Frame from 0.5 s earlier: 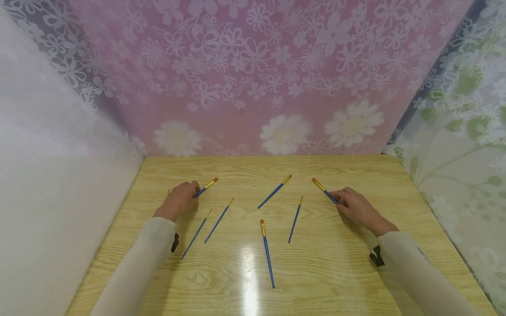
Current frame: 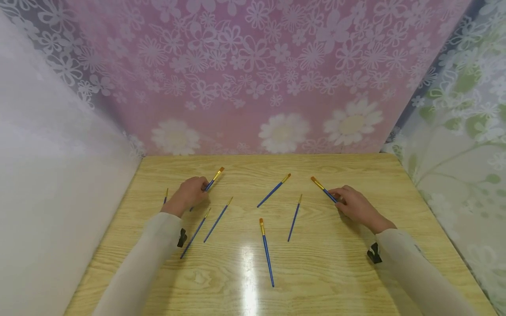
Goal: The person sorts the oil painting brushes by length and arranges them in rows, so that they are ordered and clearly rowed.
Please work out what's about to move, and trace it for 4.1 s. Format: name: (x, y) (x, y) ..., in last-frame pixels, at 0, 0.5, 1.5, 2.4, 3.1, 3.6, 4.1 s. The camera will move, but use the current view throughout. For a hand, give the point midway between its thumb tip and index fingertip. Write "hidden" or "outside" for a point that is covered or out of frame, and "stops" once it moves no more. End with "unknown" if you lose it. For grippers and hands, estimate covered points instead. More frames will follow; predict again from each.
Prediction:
wide flat blue paintbrush: (207, 188) (228, 184) (250, 180) stops
left hand: (213, 189) (235, 182) (259, 179) (263, 178) (254, 176) (241, 184) (231, 195)

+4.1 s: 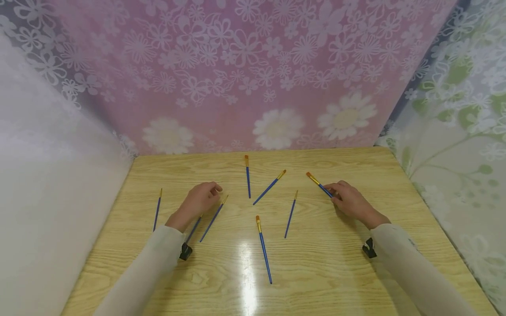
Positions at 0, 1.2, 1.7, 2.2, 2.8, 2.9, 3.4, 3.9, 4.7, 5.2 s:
thin blue paintbrush: (195, 228) (195, 228) (189, 233) (193, 228) (197, 224) (204, 224) (229, 228) (244, 226) stops
left hand: (226, 193) (206, 219) (204, 223) (202, 225) (205, 223) (213, 222) (238, 218) (252, 219) stops

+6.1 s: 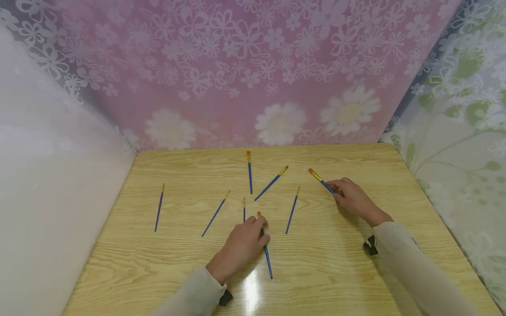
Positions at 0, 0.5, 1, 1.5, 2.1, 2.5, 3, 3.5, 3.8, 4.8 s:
broad-tipped blue paintbrush: (265, 245) (265, 245) (263, 245) (264, 244) (262, 233) (248, 216) (237, 186) (236, 174) (238, 173) (242, 172)
left hand: (272, 231) (274, 235) (274, 235) (271, 232) (272, 225) (262, 204) (247, 180) (246, 167) stops

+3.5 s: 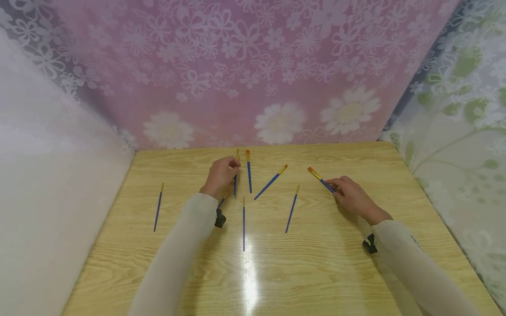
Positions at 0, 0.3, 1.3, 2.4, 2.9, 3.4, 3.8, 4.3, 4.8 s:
broad-tipped blue paintbrush: (236, 174) (238, 173) (242, 172) (245, 167) stops
medium flat blue paintbrush: (270, 182) (270, 182) (270, 182) (270, 182) (272, 181) (273, 182) (274, 182) (260, 173) (237, 169)
left hand: (246, 167) (246, 166) (249, 167) (263, 165) (280, 175) (281, 179) (281, 180) (268, 171) (244, 164)

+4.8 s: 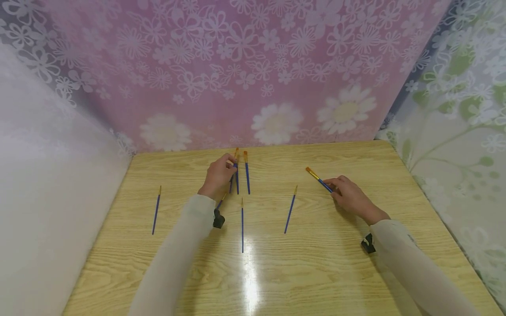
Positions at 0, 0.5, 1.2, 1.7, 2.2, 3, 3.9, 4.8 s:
thin blue paintbrush: (219, 205) (219, 205) (219, 205) (219, 205) (219, 205) (219, 205) (208, 215) (212, 217)
left hand: (242, 165) (237, 168) (238, 170) (238, 171) (236, 172) (228, 200) (221, 210) (220, 214)

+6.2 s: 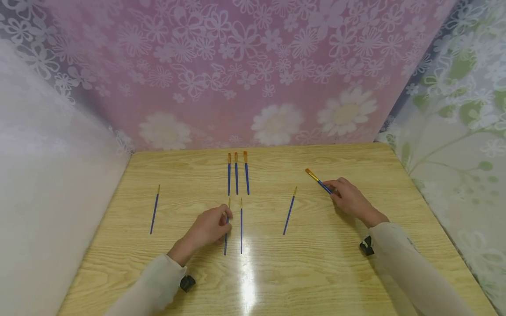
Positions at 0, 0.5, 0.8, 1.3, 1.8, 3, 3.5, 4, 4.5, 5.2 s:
thin blue paintbrush: (155, 209) (155, 209) (155, 209) (155, 209) (155, 209) (155, 209) (156, 209) (162, 206) (161, 206) (170, 209)
left hand: (237, 222) (241, 221) (242, 221) (242, 221) (223, 208) (162, 200) (166, 201) (170, 204) (170, 205) (182, 202)

